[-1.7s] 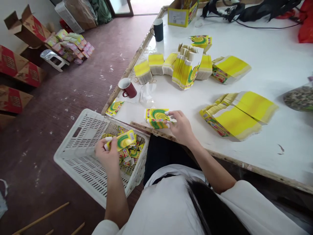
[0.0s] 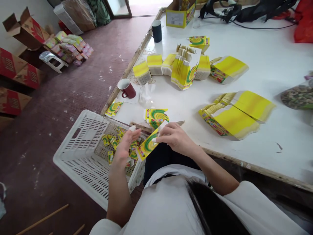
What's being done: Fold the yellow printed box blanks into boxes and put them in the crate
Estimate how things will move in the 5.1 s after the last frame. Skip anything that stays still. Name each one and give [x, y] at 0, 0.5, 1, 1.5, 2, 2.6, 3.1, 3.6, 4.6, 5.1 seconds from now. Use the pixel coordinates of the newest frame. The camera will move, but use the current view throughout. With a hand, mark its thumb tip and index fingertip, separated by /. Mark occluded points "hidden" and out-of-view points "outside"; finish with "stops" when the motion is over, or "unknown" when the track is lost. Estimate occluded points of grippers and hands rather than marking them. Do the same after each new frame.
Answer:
yellow printed box blank: [151, 142] [155, 138] [154, 134] [145, 133] [157, 135] [155, 138] [154, 137] [150, 134] [121, 142] hidden
yellow printed box blank: [157, 116] [157, 116] [157, 116] [157, 116] [157, 116] [157, 116] [157, 116] [157, 116] [159, 115] [149, 124]
left hand: [132, 152]/[139, 130] [163, 148]/[146, 133] [156, 140]/[147, 130] [153, 138]/[137, 127] [162, 141]/[147, 132] [159, 143]/[149, 129] [156, 145]/[147, 132] [147, 136]/[139, 130] [116, 143]/[109, 142] [139, 140]/[138, 133]
right hand: [160, 138]/[154, 143] [160, 128]/[159, 137] [158, 134]/[165, 136] [159, 138]/[158, 135] [164, 129]/[153, 127] [159, 136]/[151, 126] [163, 141]/[156, 135] [161, 138]/[153, 131] [160, 124]/[162, 116] [163, 130]/[163, 125]

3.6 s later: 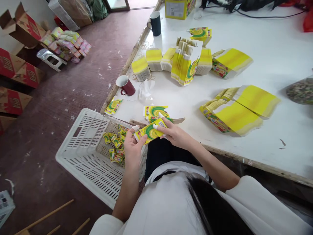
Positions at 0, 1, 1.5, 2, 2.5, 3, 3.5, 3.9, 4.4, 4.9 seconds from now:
yellow printed box blank: [151, 132] [121, 140] hidden hidden hidden hidden hidden hidden hidden hidden
yellow printed box blank: [157, 112] [159, 113] [149, 122] [138, 136] [154, 137] [156, 135] [158, 135] [158, 141] [152, 134] [154, 133]
left hand: [147, 134]/[139, 128] [117, 141]/[110, 140] [139, 138]/[138, 131] [129, 140]/[139, 133] [157, 153]/[149, 130] [165, 145]/[148, 128] [163, 143]/[151, 132] [163, 147]/[157, 131] [148, 135]/[141, 130] [148, 135]/[143, 129]
right hand: [161, 135]/[153, 128] [160, 121]/[163, 113] [163, 127]/[163, 122] [150, 145]/[152, 138] [156, 140]/[153, 143] [161, 130]/[161, 130] [162, 138]/[151, 130] [155, 144]/[149, 128] [163, 135]/[158, 119] [162, 138]/[158, 129]

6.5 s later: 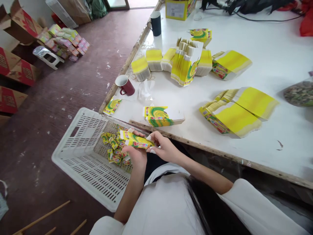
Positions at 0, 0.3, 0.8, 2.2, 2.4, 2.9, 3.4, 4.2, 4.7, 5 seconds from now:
yellow printed box blank: [137, 140] [144, 136] [147, 139] [157, 133] [152, 134] [154, 137] [157, 138] hidden hidden hidden
yellow printed box blank: [157, 113] [157, 113] [157, 113] [157, 113] [157, 113] [157, 113] [157, 113] [158, 113] [149, 122] [135, 141]
left hand: [119, 146]/[138, 135] [133, 139]/[132, 132] unknown
right hand: [147, 149]/[151, 142] [158, 138]/[155, 139] [159, 141]/[154, 142] [165, 132]/[161, 116] [160, 138]/[154, 123] [163, 142]/[158, 135] [162, 131]/[159, 119] [167, 118]/[167, 114] [161, 130]/[161, 124] [144, 157]/[149, 143]

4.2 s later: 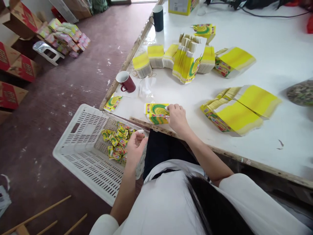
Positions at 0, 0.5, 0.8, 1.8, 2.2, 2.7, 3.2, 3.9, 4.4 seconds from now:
yellow printed box blank: [159, 110] [149, 119] [135, 137] [148, 135] [154, 135] [160, 135] [156, 135] stops
left hand: [146, 137]/[142, 133] [150, 140]/[153, 129] [116, 142]/[142, 128] [160, 142]/[148, 129] [162, 145]/[145, 127] [163, 144]/[153, 132] [160, 141]/[144, 126] [149, 132]/[142, 129] [150, 133]/[143, 131]
right hand: [168, 116]/[167, 112] [162, 127]/[161, 121] [144, 153]/[150, 140] [157, 139]/[156, 137] [159, 128]/[164, 129] [162, 132]/[152, 129] [163, 132]/[155, 120] [160, 137]/[155, 129] [162, 140]/[158, 137]

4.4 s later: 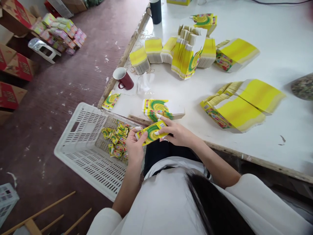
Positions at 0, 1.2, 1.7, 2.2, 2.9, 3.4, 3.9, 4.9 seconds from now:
yellow printed box blank: [157, 106] [157, 106] [157, 106] [158, 107] [129, 135] [131, 134] [144, 134] [143, 134]
left hand: [148, 132]/[141, 130] [149, 134]/[144, 130] [143, 134]/[139, 131] [126, 136]/[119, 134] [108, 141]/[130, 129] [111, 142]/[134, 125] [132, 130]/[136, 126] [134, 132]/[140, 134]
right hand: [160, 138]/[157, 135] [162, 125]/[159, 109] [158, 125]/[155, 113] [166, 113]/[166, 109] [141, 151]/[146, 139] [141, 147]/[143, 134] [149, 137]/[148, 130] [149, 135]/[154, 132]

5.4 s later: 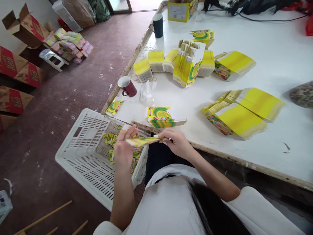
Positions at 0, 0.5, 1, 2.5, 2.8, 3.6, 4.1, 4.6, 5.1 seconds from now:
yellow printed box blank: [144, 140] [151, 138] [159, 144] [155, 138] [152, 139] [156, 139] [119, 149] hidden hidden
yellow printed box blank: [160, 114] [160, 114] [160, 114] [160, 114] [160, 114] [160, 114] [160, 113] [141, 138] [146, 139]
left hand: [122, 140]/[130, 130] [162, 147]/[149, 132] [167, 149]/[149, 133] [153, 140]/[145, 131] [147, 137]/[142, 130] [152, 139]/[149, 134] [111, 148]/[101, 148] unknown
right hand: [161, 140]/[155, 141] [161, 141]/[161, 141] [161, 136]/[156, 139] [163, 140]/[157, 128] [163, 142]/[156, 138] [161, 133]/[159, 125] [167, 119]/[168, 115] [155, 144]/[158, 136] [157, 140]/[158, 139]

